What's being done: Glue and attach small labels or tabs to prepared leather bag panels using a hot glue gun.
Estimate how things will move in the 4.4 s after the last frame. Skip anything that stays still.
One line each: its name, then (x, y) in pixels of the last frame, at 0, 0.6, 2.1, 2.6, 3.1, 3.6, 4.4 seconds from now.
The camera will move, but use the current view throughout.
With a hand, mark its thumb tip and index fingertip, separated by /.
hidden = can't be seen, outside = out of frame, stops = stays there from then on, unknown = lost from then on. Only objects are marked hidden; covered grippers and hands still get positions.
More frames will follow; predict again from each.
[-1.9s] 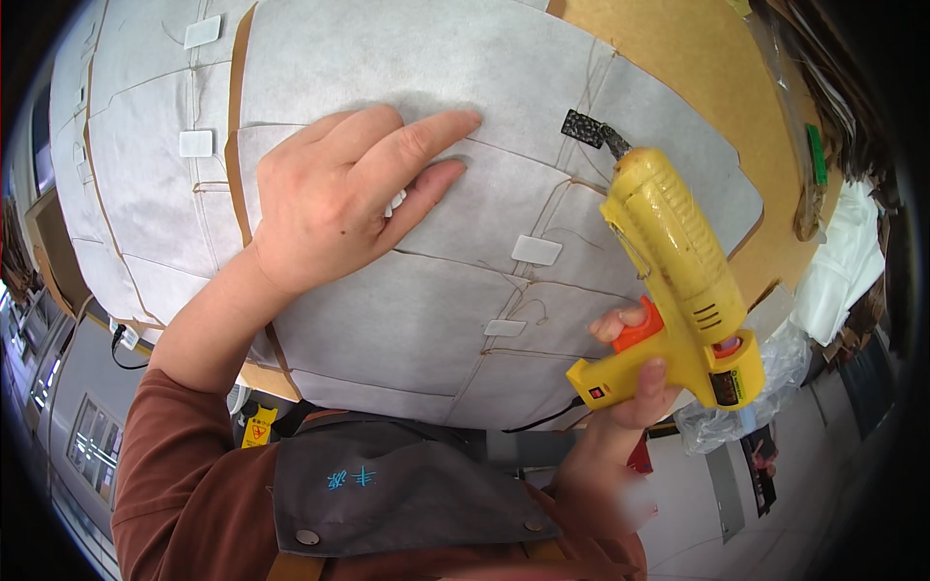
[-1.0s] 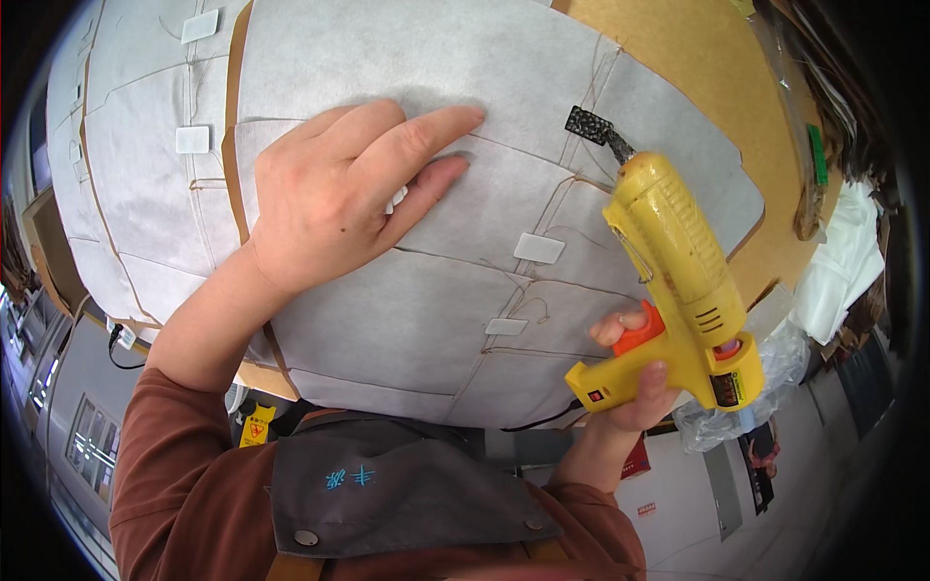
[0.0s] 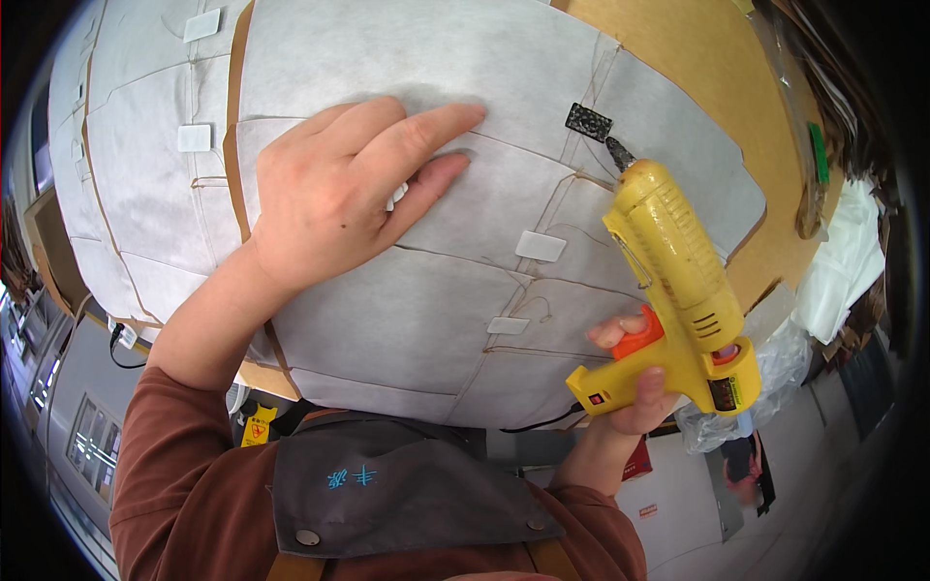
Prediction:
yellow hot glue gun: (683, 285) (687, 275) (724, 368) stops
stack of small white tabs: (397, 195) (393, 194) (464, 342) (474, 364) (415, 220) hidden hidden
single white rectangular tab: hidden hidden hidden (510, 367) (607, 200) (588, 116) (588, 114)
left hand: (437, 156)/(476, 113) (431, 156)/(468, 114) (512, 347)/(524, 247) (513, 379)/(549, 297) (486, 205)/(511, 165) (523, 125)/(562, 97) (525, 136)/(573, 120)
right hand: (654, 374)/(654, 304) (659, 367)/(662, 291) (681, 384)/(681, 381) (522, 367)/(534, 351) (617, 226)/(628, 232) (603, 129)/(611, 138) (566, 187)/(588, 136)

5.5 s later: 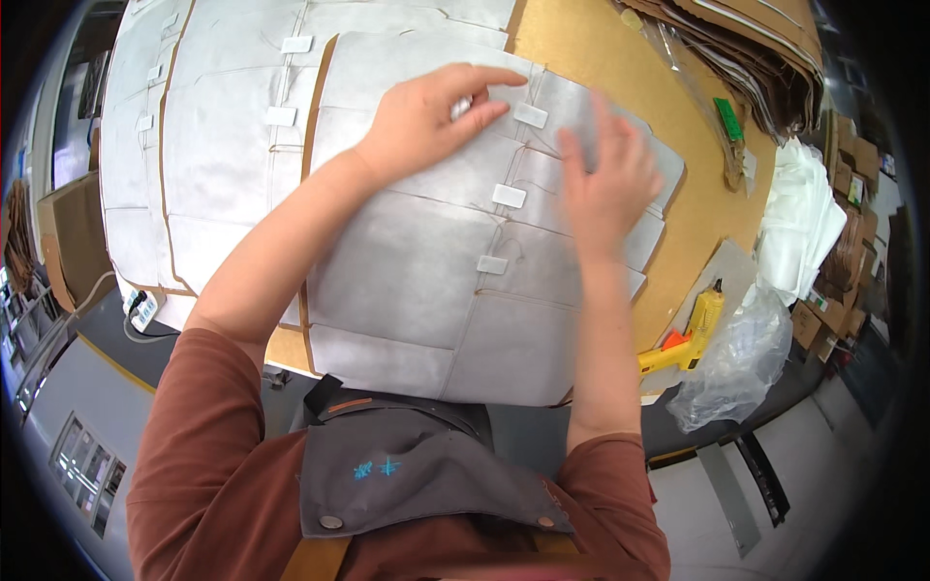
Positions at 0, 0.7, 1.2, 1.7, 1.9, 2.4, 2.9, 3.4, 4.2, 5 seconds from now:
stack of small white tabs: (461, 106) (350, 306) hidden hidden hidden hidden hidden hidden hidden hidden
left hand: (495, 111)/(513, 95) (360, 287)/(391, 288) (388, 304)/(375, 328) (362, 374)/(354, 373) (360, 390)/(351, 394) (219, 256)/(220, 250) (164, 119)/(175, 108) (162, 125)/(163, 117) (166, 80)/(173, 64) (165, 85)/(162, 80)
right hand: (561, 133)/(590, 97) (456, 144)/(467, 91) (442, 220)/(463, 172) (583, 325)/(585, 319) (555, 339)/(555, 333) (564, 320)/(564, 317) (446, 221)/(465, 187) (456, 236)/(475, 201) (452, 242)/(470, 208) (448, 250)/(466, 216)

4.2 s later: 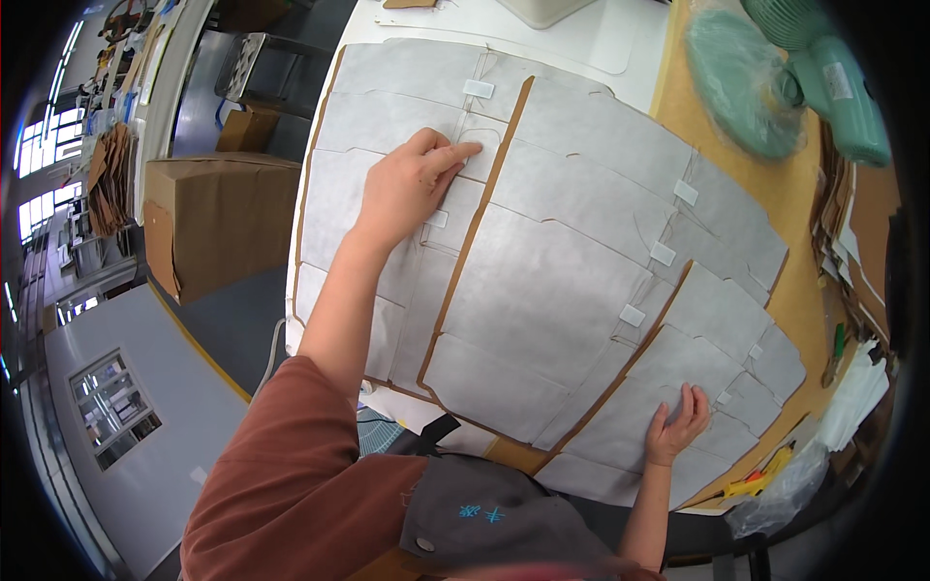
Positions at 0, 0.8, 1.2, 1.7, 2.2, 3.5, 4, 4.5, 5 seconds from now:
yellow hot glue gun: (764, 472) (764, 472) (764, 472) (764, 472) (764, 472) (790, 550) (679, 293) (558, 179) (558, 169)
left hand: (456, 166)/(470, 150) (448, 168)/(451, 163) (472, 113)/(480, 104) (470, 98)/(477, 92) (444, 102)/(449, 93) (491, 218)/(492, 206) (463, 159)/(473, 149) (460, 174)/(466, 163) (457, 177)/(462, 165)
right hand: (666, 403)/(688, 386) (662, 408)/(684, 391) (661, 409)/(683, 393) (661, 409)/(683, 392) (655, 398)/(682, 381) (767, 538)/(790, 513) (646, 378)/(669, 285) (571, 237)/(569, 209) (582, 233)/(577, 202)

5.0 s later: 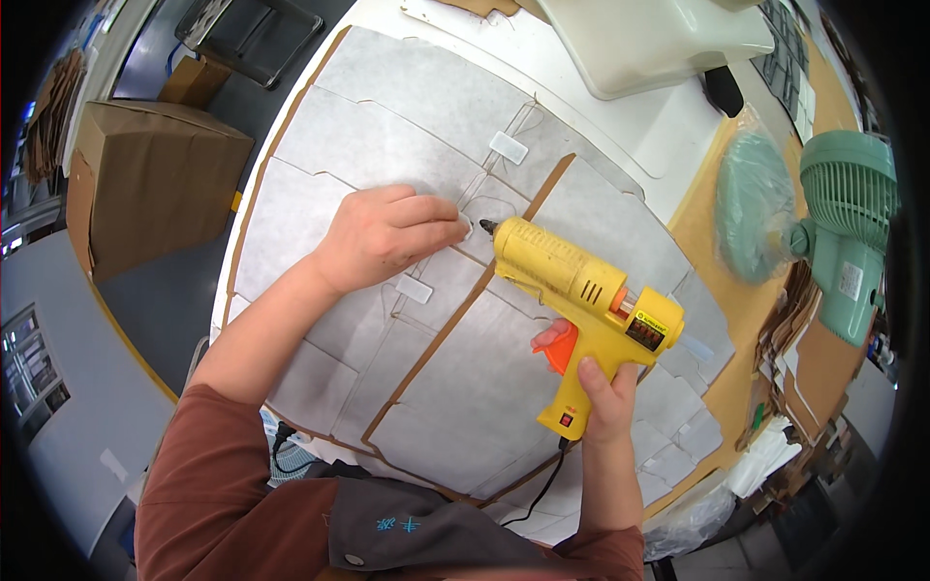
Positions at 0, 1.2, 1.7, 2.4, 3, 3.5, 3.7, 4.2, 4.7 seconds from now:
yellow hot glue gun: (589, 295) (585, 296) (582, 296) (639, 342) (590, 362) (583, 358) (593, 363) (666, 415) (680, 419)
left hand: (444, 237)/(457, 228) (449, 238)/(451, 230) (448, 237)/(454, 227) (445, 230)/(466, 222) (401, 296)/(430, 284) (395, 298)/(413, 292) (423, 275)/(435, 266) (552, 241)/(572, 236) (660, 299)/(674, 297)
right hand: (588, 359)/(576, 306) (589, 360)/(571, 313) (587, 357)/(569, 308) (643, 417)/(604, 366) (602, 432)/(570, 381) (595, 429)/(567, 378) (609, 434)/(574, 387) (660, 480)/(661, 430) (678, 470)/(671, 425)

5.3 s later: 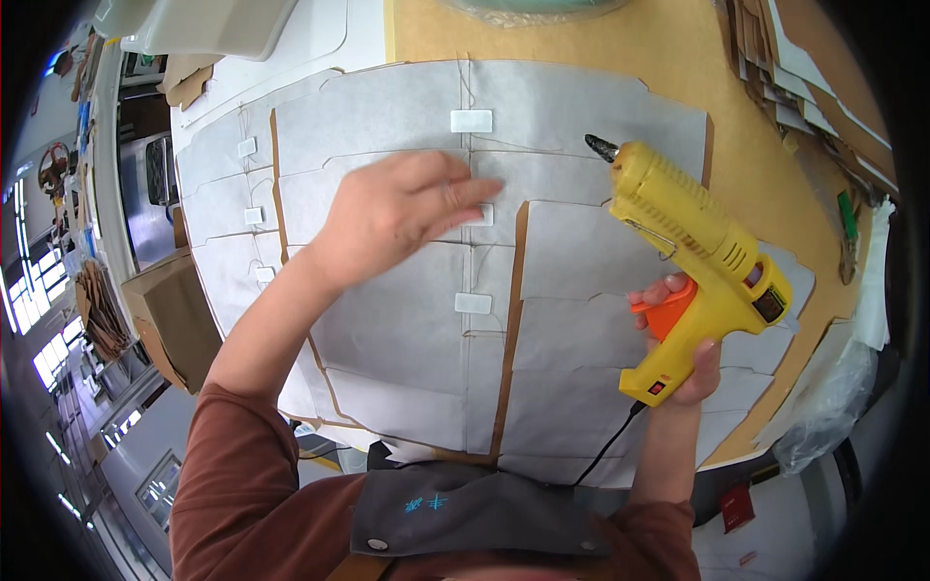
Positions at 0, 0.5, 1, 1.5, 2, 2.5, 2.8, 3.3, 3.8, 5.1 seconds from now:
yellow hot glue gun: (700, 254) (707, 265) (628, 277) (619, 268) (623, 267) (677, 262) (680, 303) (640, 351) (629, 354) (702, 434)
left hand: (468, 213)/(487, 193) (469, 228)/(477, 216) (465, 231)/(478, 220) (467, 235)/(474, 221) (471, 233)/(473, 221) (469, 227)/(486, 212) (459, 254)/(479, 234) (457, 309)/(476, 295) (453, 316)/(478, 298) (448, 287)/(445, 281)
right hand: (718, 344)/(679, 269) (723, 358)/(684, 283) (630, 362)/(627, 282) (630, 353)/(621, 276) (632, 350)/(621, 280) (703, 343)/(658, 284) (705, 393)/(661, 331) (662, 428)/(630, 362) (628, 442)/(626, 355) (688, 503)/(680, 451)

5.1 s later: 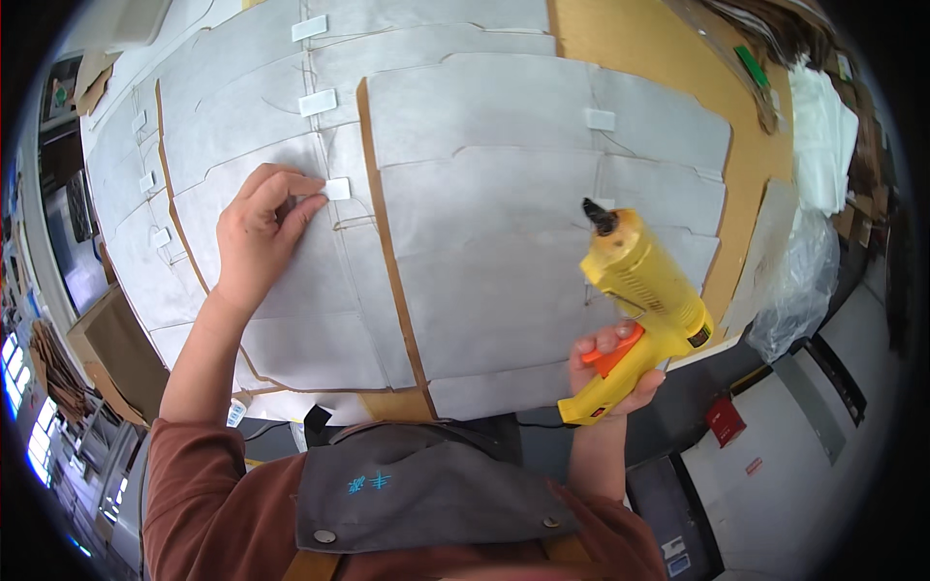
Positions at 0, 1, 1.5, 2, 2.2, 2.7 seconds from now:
yellow hot glue gun: (648, 298) (735, 231) (726, 231) (723, 225) (727, 222) (729, 213)
left hand: (319, 200)/(312, 192) (339, 221)/(353, 175) (578, 219)/(605, 198) (560, 223)/(589, 207) (577, 169)/(602, 150) (563, 136)/(598, 122)
right hand: (663, 386)/(628, 324) (759, 301)/(722, 243) (750, 291)/(710, 248) (745, 288)/(701, 246) (751, 285)/(708, 242) (758, 280)/(713, 233)

